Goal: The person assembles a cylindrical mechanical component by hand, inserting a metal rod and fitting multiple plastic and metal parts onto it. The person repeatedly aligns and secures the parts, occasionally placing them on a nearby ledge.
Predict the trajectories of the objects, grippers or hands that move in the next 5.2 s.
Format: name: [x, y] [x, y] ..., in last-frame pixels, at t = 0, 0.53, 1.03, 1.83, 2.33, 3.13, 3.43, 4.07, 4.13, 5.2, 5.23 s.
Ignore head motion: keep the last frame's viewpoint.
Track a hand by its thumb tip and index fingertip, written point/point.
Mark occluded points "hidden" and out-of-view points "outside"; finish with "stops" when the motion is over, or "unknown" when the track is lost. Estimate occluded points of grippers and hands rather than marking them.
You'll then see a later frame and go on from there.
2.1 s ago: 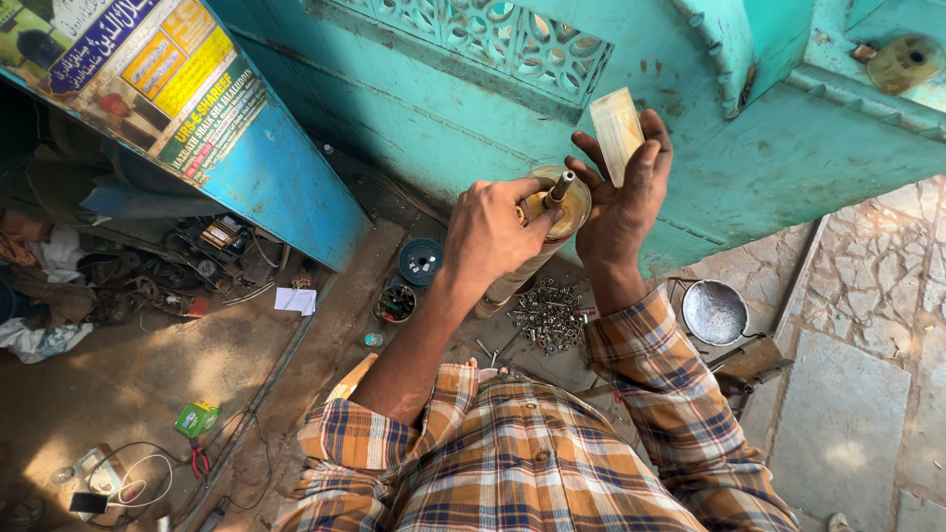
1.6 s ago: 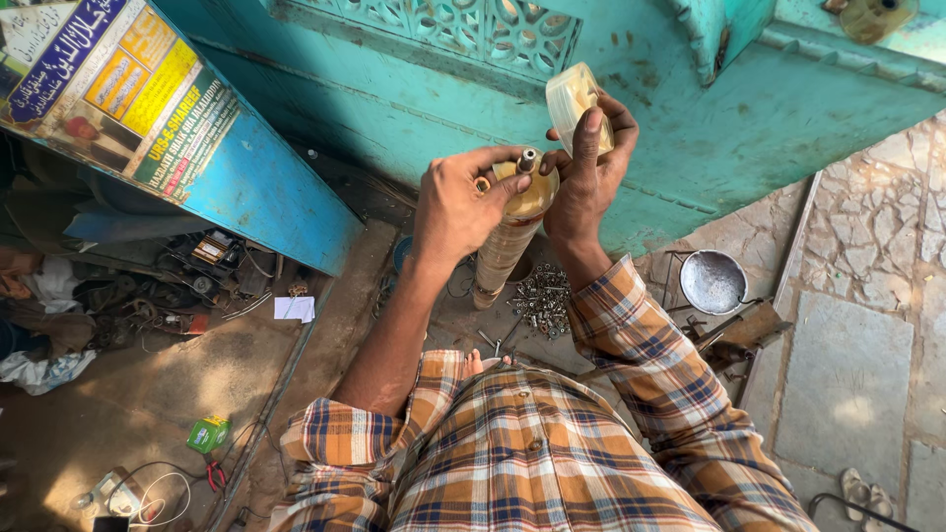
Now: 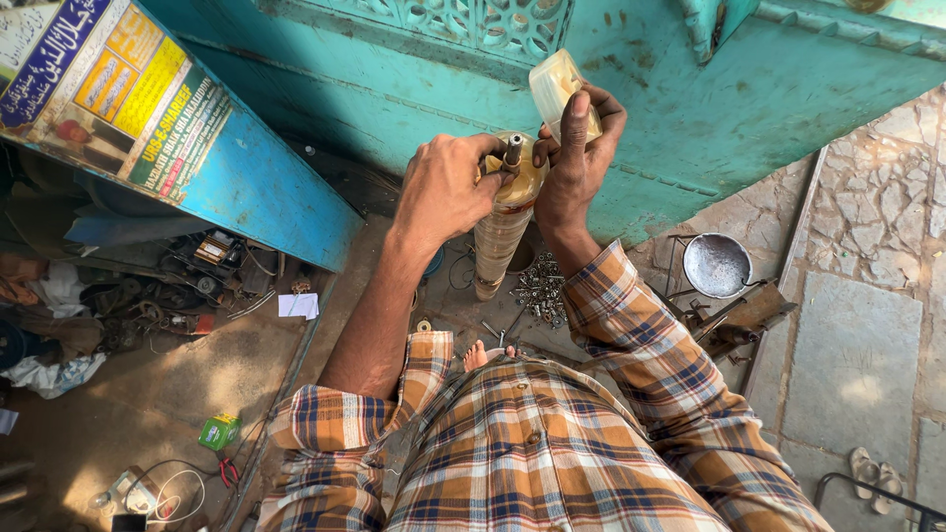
cream plastic pump diffuser: [562, 93] [560, 94] [563, 96] [561, 98] [568, 73] [543, 106] [569, 67] [489, 17] [486, 22] [464, 27] [464, 27]
small brass bushing: [479, 173] [466, 163] [466, 171] [477, 166] [458, 188] hidden hidden hidden hidden hidden hidden
left hand: [508, 175]/[509, 150] [516, 165]/[507, 136] [512, 177]/[507, 145] [505, 190]/[503, 157] [501, 173]/[487, 127] [504, 174]/[496, 140] [504, 173]/[499, 143] [499, 176]/[494, 145] stops
right hand: [585, 106]/[582, 93] [586, 105]/[581, 96] [590, 109]/[583, 97] [581, 107]/[582, 96] [598, 62]/[593, 65] [519, 100]/[563, 102] [541, 61]/[588, 52] [466, 34]/[510, 20] [460, 39]/[508, 23] [433, 56]/[487, 30] [433, 56]/[486, 30]

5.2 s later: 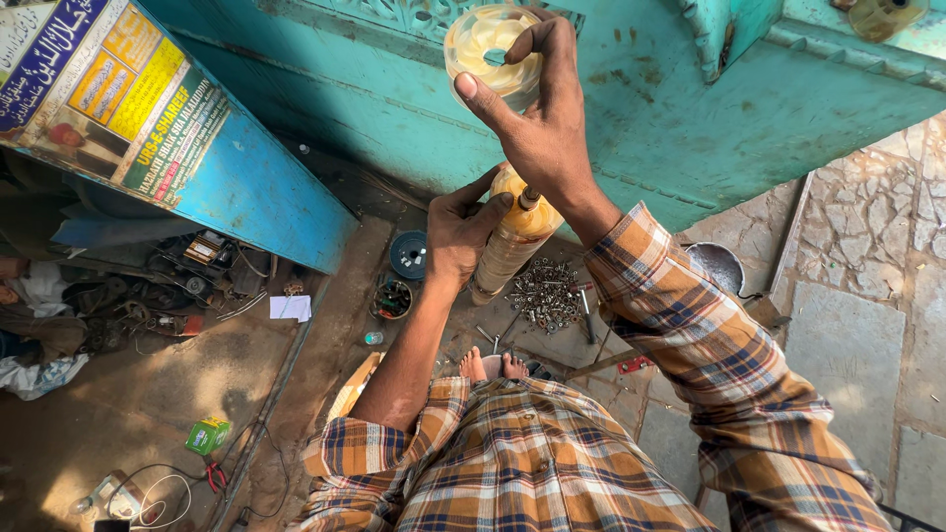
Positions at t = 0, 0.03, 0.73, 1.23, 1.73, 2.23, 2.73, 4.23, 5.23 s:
cream plastic pump diffuser: [494, 56] [494, 56] [494, 55] [492, 50] [496, 54] [477, 59] stops
small brass bushing: hidden hidden hidden hidden hidden hidden [449, 296] [442, 335] hidden
small white plastic spacer: hidden hidden hidden hidden hidden hidden [461, 249] [452, 310] hidden
left hand: [508, 197]/[504, 166] [509, 196]/[504, 166] [508, 197]/[503, 168] [511, 196]/[504, 166] [515, 196]/[500, 160] [475, 220]/[485, 192] [444, 251]/[468, 230] [439, 284]/[467, 275] [443, 285]/[465, 281]

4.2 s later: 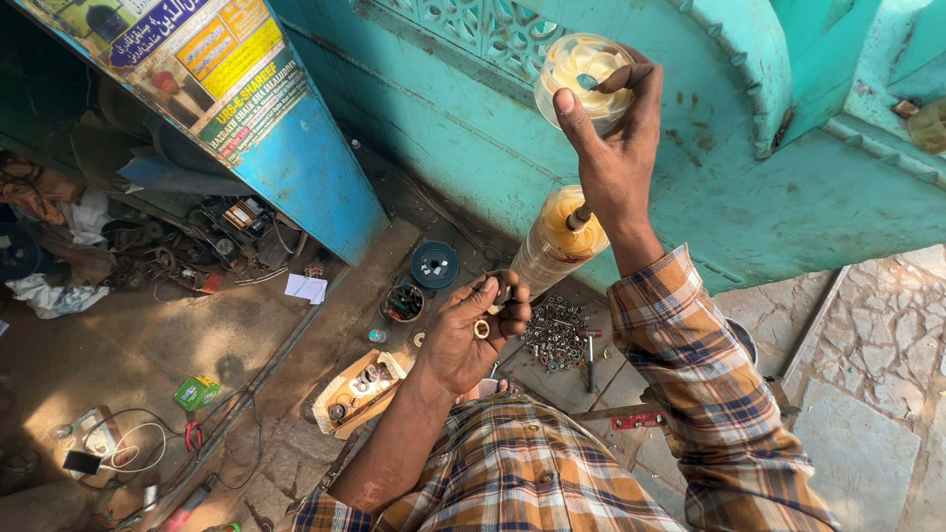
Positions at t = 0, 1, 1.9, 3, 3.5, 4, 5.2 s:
cream plastic pump diffuser: [584, 83] [585, 83] [579, 80] [626, 170] [651, 160] [649, 158] [652, 149]
left hand: [489, 280]/[516, 278] [490, 283]/[510, 285] [570, 247]/[544, 204] [586, 248]/[551, 183] [588, 249]/[557, 187] [599, 219]/[593, 198] [582, 217]/[586, 198]
right hand: [563, 98]/[608, 89] [559, 98]/[605, 87] [561, 92]/[602, 84] [653, 187]/[655, 172] [724, 160]/[645, 136] [718, 165]/[646, 141] [705, 165]/[659, 135]

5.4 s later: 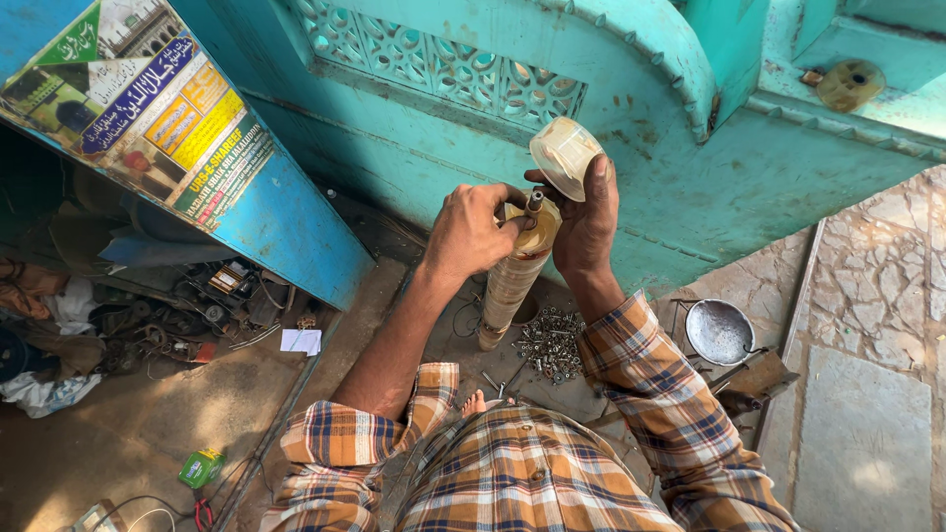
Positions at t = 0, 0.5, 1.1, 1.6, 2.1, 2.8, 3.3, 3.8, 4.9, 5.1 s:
left hand: [522, 222]/[523, 201] [529, 216]/[529, 196] [526, 216]/[530, 194] [525, 218]/[525, 198] [520, 203]/[517, 194] [486, 192]/[498, 213] [489, 201]/[498, 202] [492, 203]/[498, 203] [427, 200]/[478, 237] [427, 202]/[474, 233]
right hand: [607, 164]/[568, 146] [608, 171]/[582, 153] [602, 170]/[581, 155] [597, 166]/[581, 156] [597, 166]/[584, 154] [592, 168]/[578, 160] stops

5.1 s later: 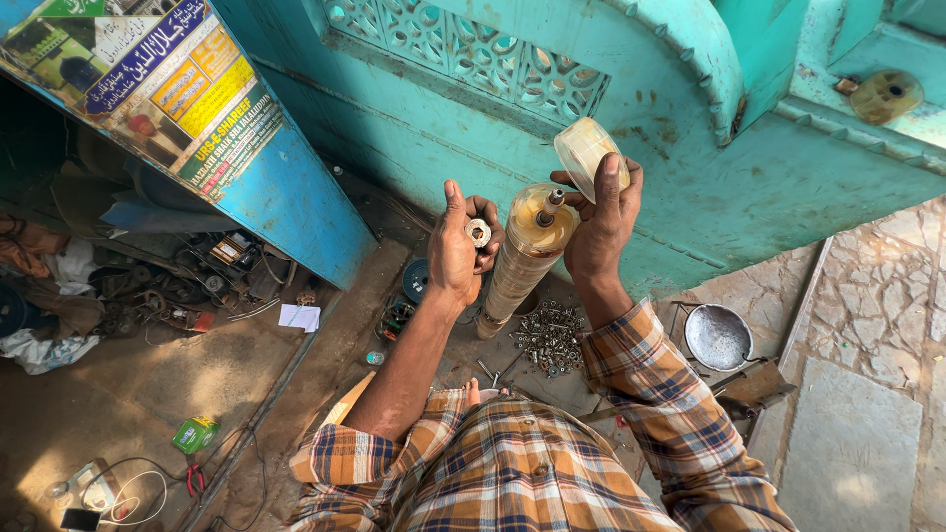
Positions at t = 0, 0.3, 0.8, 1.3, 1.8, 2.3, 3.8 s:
cream plastic pump diffuser: [590, 158] [591, 157] [596, 158] [558, 181] [557, 202] [552, 208] [558, 209]
left hand: [442, 187]/[489, 223] [444, 187]/[489, 224] [473, 188]/[495, 225] [523, 211]/[518, 230] [503, 202]/[504, 206] [522, 196]/[520, 186] [493, 197]/[514, 193]
right hand: [616, 162]/[603, 155] [618, 164]/[605, 155] [627, 165]/[610, 156] [549, 213]/[580, 161] [532, 235]/[580, 167] [523, 249]/[572, 175] [543, 247]/[583, 179]

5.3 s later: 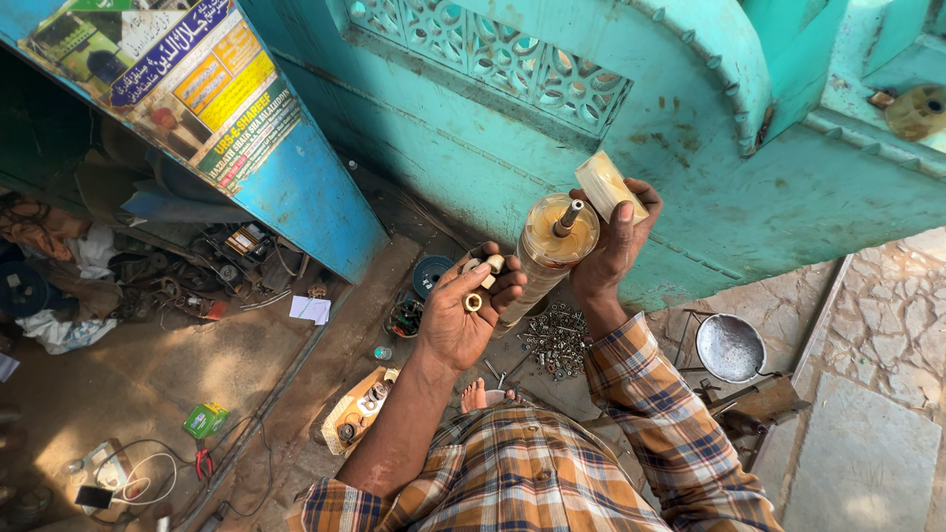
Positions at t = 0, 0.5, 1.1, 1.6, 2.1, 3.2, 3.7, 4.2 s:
cream plastic pump diffuser: [609, 188] [612, 187] [610, 185] [612, 185] [574, 194] [565, 223] stops
small white plastic spacer: [492, 266] [582, 191] [581, 194] [573, 210] hidden hidden hidden hidden
left hand: [482, 265]/[498, 252] [591, 200]/[584, 182] [595, 203]/[579, 187] [582, 220]/[570, 199] [555, 233]/[550, 218] [550, 193]/[546, 187] [557, 196]/[556, 197] [552, 196]/[552, 193]
right hand: [630, 210]/[631, 184] [635, 210]/[634, 185] [633, 205]/[630, 182] [631, 203]/[628, 183] [559, 231]/[601, 177] [539, 269]/[586, 210] [578, 260]/[595, 219] [623, 126]/[605, 168]

